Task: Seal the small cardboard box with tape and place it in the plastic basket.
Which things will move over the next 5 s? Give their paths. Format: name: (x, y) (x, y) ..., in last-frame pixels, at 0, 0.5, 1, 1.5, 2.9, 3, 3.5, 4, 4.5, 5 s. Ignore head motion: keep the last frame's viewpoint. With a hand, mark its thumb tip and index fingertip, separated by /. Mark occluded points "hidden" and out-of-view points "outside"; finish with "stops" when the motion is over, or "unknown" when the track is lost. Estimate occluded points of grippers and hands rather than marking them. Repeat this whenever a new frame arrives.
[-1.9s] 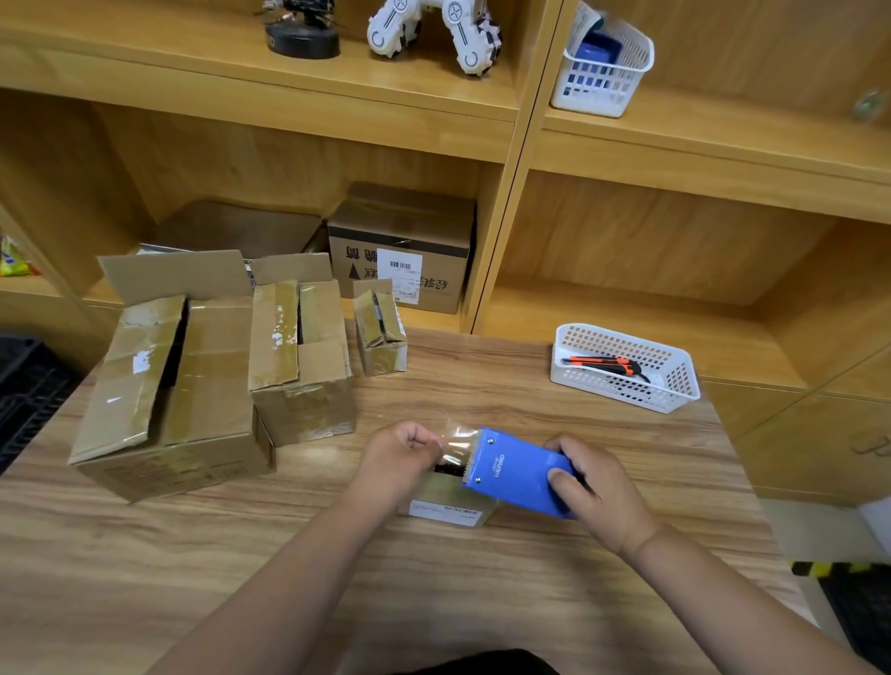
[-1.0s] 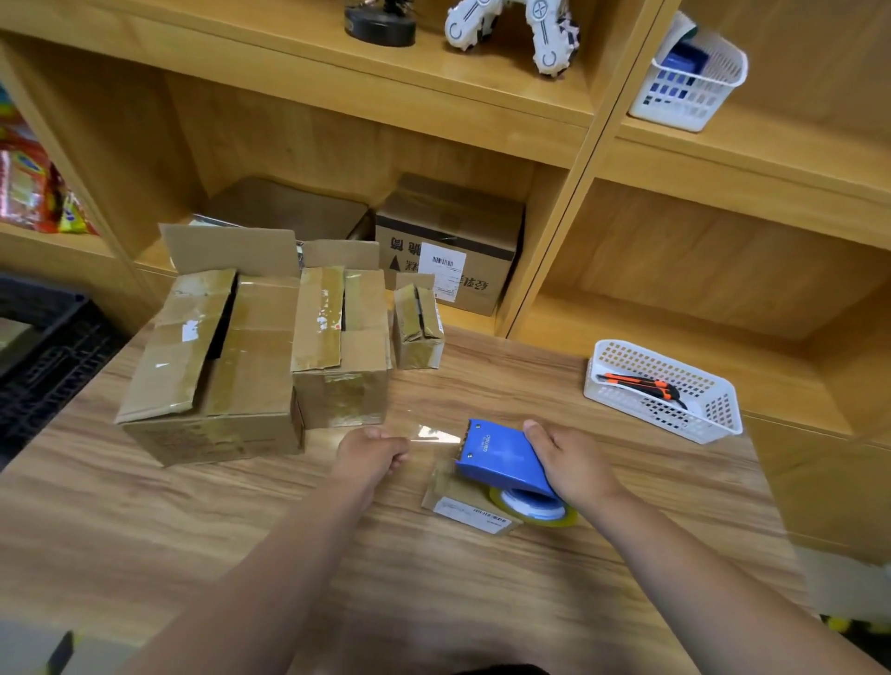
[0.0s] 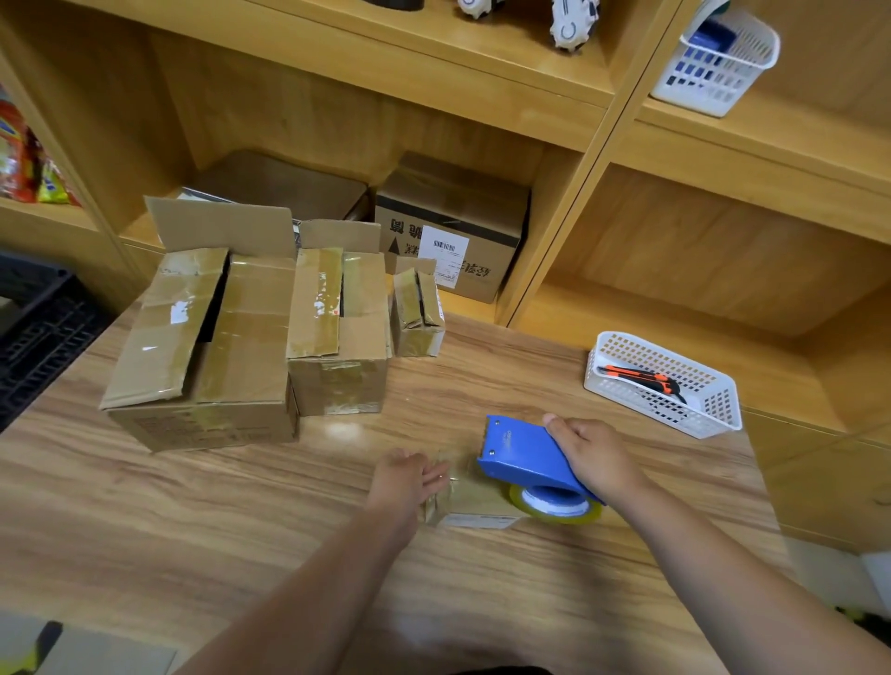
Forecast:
blue tape dispenser: (536, 463) (531, 469) (508, 473) (493, 476) (490, 474) (492, 473) (509, 471) (595, 491) (585, 501) (556, 503)
small cardboard box with white label: (473, 495) (473, 495) (473, 495) (473, 495) (480, 513) (481, 513) (483, 508) (467, 494) (474, 497) (477, 497)
left hand: (422, 463)/(425, 454) (416, 469)/(419, 469) (407, 477)/(407, 482) (402, 487)/(408, 498) (444, 520)/(427, 444) (453, 519)/(436, 431) (460, 518)/(455, 439) (431, 522)/(430, 437) (437, 520)/(436, 436) (440, 515)/(439, 430)
right hand: (541, 416)/(557, 459) (533, 421)/(553, 461) (507, 423)/(535, 455) (493, 425)/(517, 444) (490, 422)/(515, 447) (492, 421)/(516, 444) (521, 507)/(527, 454) (612, 523)/(616, 484) (602, 531)/(604, 495) (566, 530)/(573, 495)

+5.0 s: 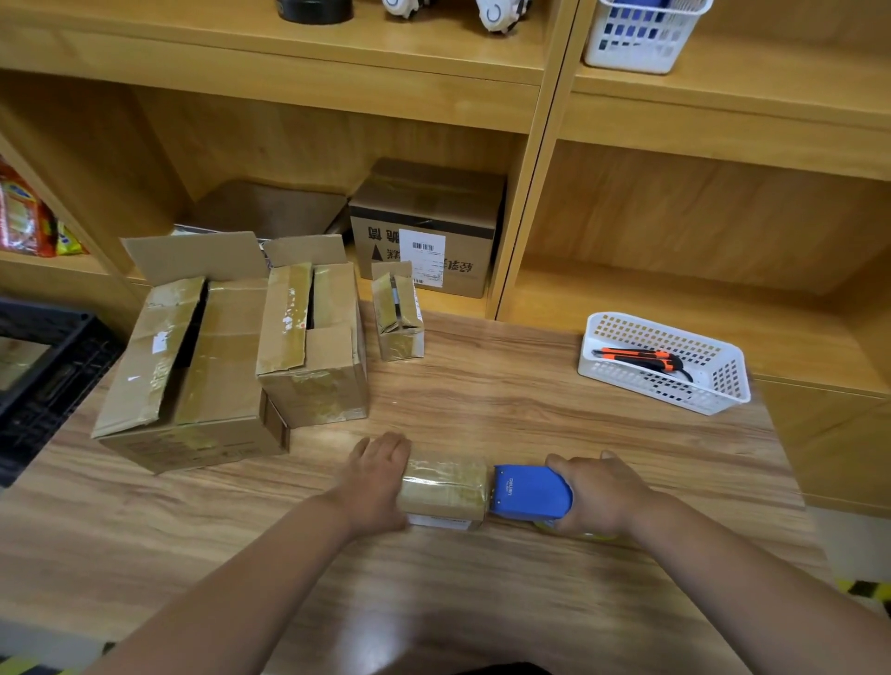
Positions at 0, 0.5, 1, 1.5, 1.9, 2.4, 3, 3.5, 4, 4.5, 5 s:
blue tape dispenser: (533, 494) (540, 492) (513, 473) (477, 473) (450, 460) (441, 444) (474, 471) (546, 495) (530, 506) (506, 503) (521, 487)
small cardboard box with white label: (443, 493) (458, 492) (438, 483) (416, 493) (411, 498) (408, 500) (406, 492) (410, 492) (418, 491) (448, 503) (444, 496)
left hand: (415, 513)/(412, 429) (464, 515)/(470, 441) (433, 516)/(440, 437) (422, 500)/(424, 431) (408, 499)/(411, 439) (400, 483)/(416, 436) (407, 504)/(412, 435) (404, 503)/(414, 436) (414, 507)/(419, 435) (449, 513)/(472, 434) (434, 519)/(442, 424)
right hand: (543, 521)/(551, 484) (550, 520)/(559, 485) (527, 511)/(529, 466) (488, 512)/(496, 466) (462, 498)/(473, 451) (449, 482)/(456, 435) (490, 513)/(487, 470) (566, 537)/(561, 491) (550, 535)/(552, 497) (526, 535)/(529, 493) (538, 521)/(540, 476)

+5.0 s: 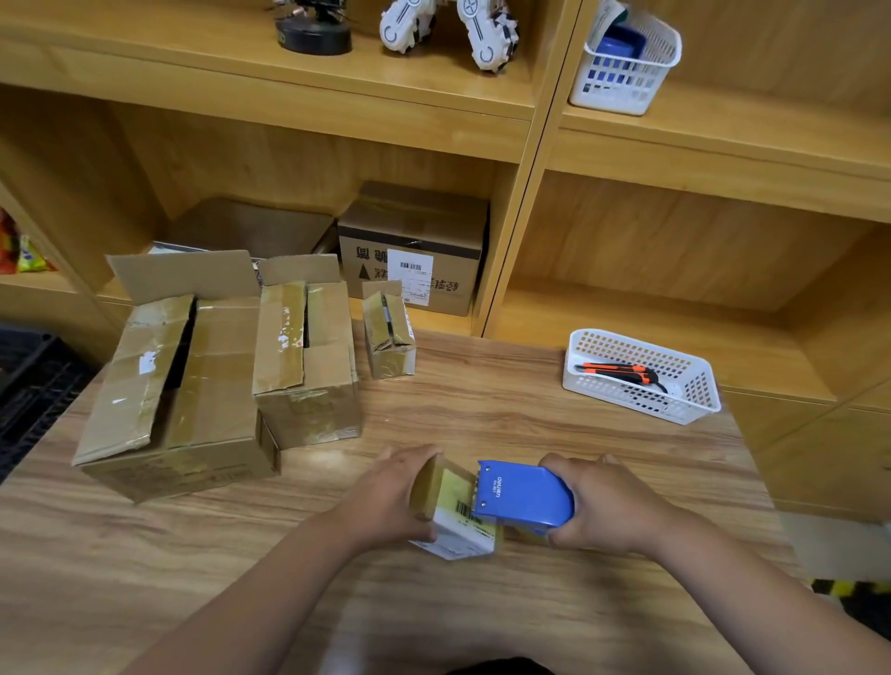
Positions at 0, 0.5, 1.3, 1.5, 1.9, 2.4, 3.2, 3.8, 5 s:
blue tape dispenser: (525, 497) (478, 502) (490, 505) (547, 521) (590, 539) (545, 546) (548, 500) (501, 505) (587, 534)
small cardboard box with white label: (452, 509) (429, 529) (433, 531) (438, 531) (441, 531) (445, 533) (459, 513) (446, 525) (450, 521)
left hand: (441, 534)/(444, 439) (413, 544)/(414, 453) (417, 549)/(430, 467) (417, 553)/(429, 469) (421, 552)/(431, 467) (423, 550)/(432, 463) (452, 553)/(455, 462) (451, 547)/(453, 450) (448, 555)/(459, 467)
right hand: (544, 529)/(542, 486) (498, 536)/(503, 495) (514, 538)/(516, 495) (568, 556)/(571, 512) (606, 575)/(608, 531) (564, 573)/(559, 533) (562, 540)/(558, 489) (519, 539)/(518, 493) (601, 576)/(600, 532)

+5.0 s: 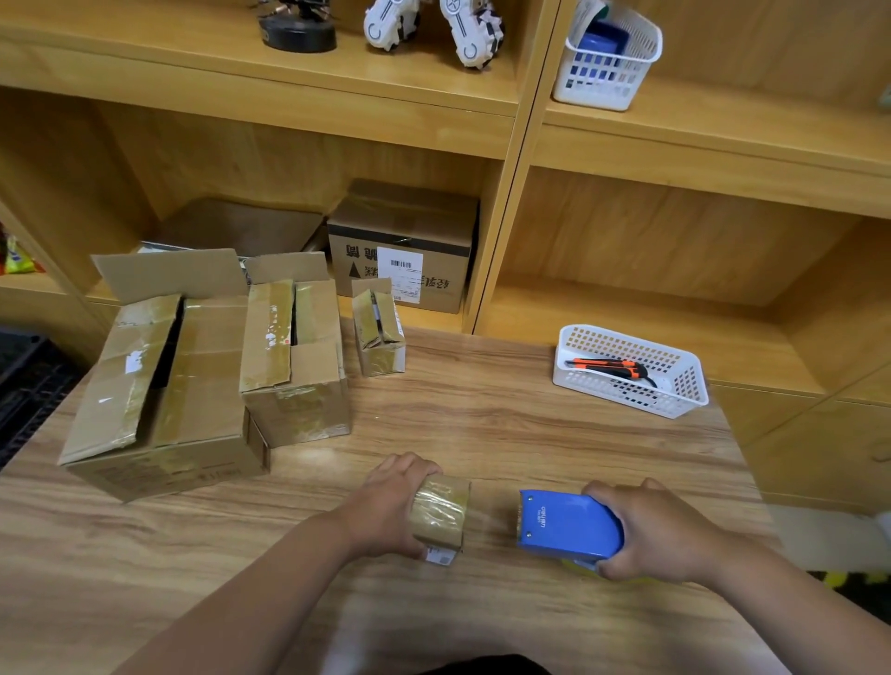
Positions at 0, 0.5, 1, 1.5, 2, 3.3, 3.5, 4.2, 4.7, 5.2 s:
blue tape dispenser: (571, 526) (521, 533) (543, 533) (532, 532) (517, 532) (611, 509) (621, 521) stops
small cardboard box with white label: (437, 516) (443, 518) (445, 541) (445, 544) (448, 550) (450, 541) (450, 542) (461, 521) (449, 514) (450, 513)
left hand: (435, 550)/(447, 463) (439, 548)/(443, 455) (486, 490)/(485, 484) (484, 486)/(483, 495) (487, 492)/(485, 505) (476, 492)/(490, 499) (478, 495)/(488, 493) (479, 508)/(459, 465) (450, 484)/(441, 456) (448, 482)/(440, 461)
right hand: (585, 568)/(585, 525) (547, 564)/(550, 522) (572, 564)/(571, 520) (557, 559)/(563, 513) (537, 557)/(549, 518) (605, 545)/(630, 517) (533, 505)/(543, 502) (493, 499)/(492, 509) (472, 513)/(471, 503) (469, 499)/(481, 475)

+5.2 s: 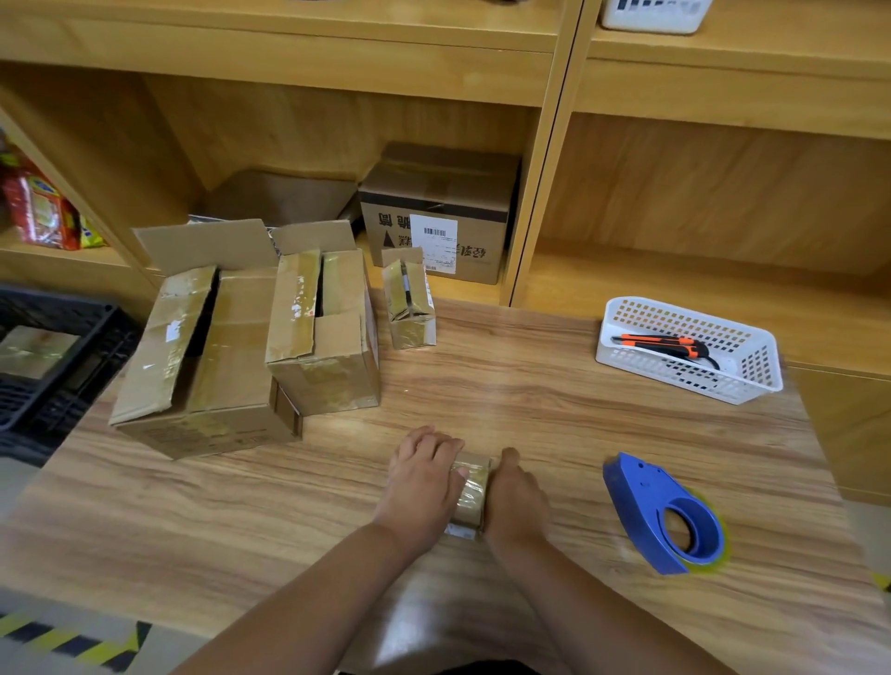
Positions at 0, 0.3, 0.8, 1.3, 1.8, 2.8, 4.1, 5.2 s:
small cardboard box with white label: (468, 494) (465, 494) (464, 503) (456, 467) (456, 477) (451, 473) (452, 487) (454, 458)
left hand: (463, 464)/(460, 440) (457, 458)/(457, 441) (451, 454)/(456, 436) (472, 498)/(433, 417) (465, 484)/(459, 429) (444, 412)/(460, 427) (446, 436)/(431, 451) (430, 477)/(435, 444)
right hand: (490, 481)/(504, 457) (497, 457)/(493, 446) (457, 462)/(466, 464) (473, 469)/(499, 487) (456, 466)/(471, 445) (448, 432)/(483, 441) (473, 441)/(466, 468) (496, 447)/(484, 418)

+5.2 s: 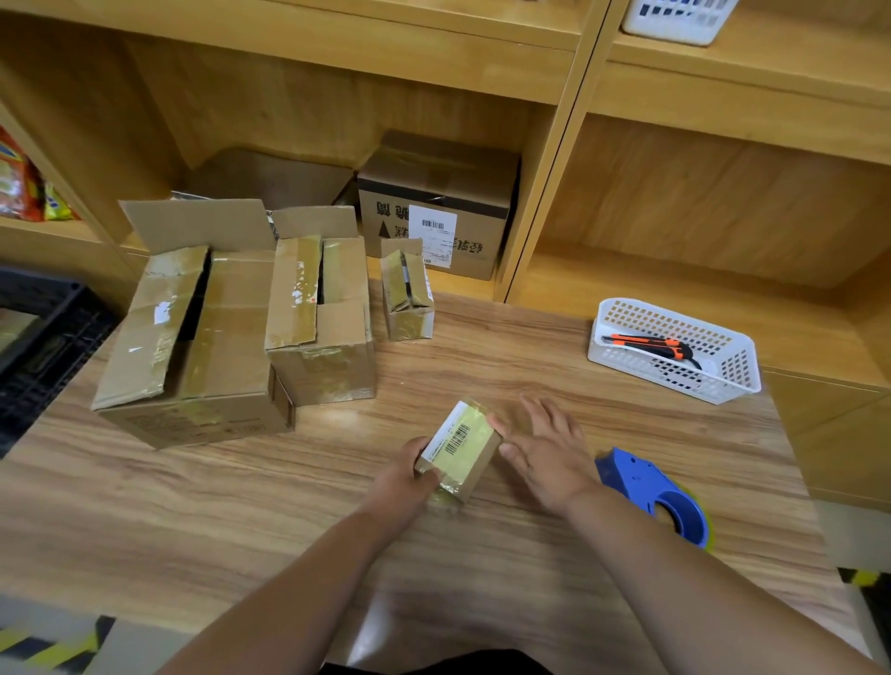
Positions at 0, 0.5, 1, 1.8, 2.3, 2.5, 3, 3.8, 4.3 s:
small cardboard box with white label: (458, 451) (455, 451) (452, 448) (458, 448) (459, 443) (457, 461) (461, 472) stops
left hand: (435, 470)/(439, 437) (436, 469)/(437, 439) (438, 463)/(439, 440) (435, 467)/(442, 447) (435, 472)/(443, 441) (447, 447)/(443, 412) (462, 492)/(463, 421) (456, 430)/(464, 433) (443, 431)/(461, 433)
right hand: (502, 441)/(489, 412) (465, 471)/(451, 445) (456, 487)/(442, 466) (487, 414)/(484, 409) (473, 419)/(472, 408) (450, 468)/(455, 465) (457, 465)/(468, 436) (464, 429)/(475, 449) (464, 442)/(466, 441)

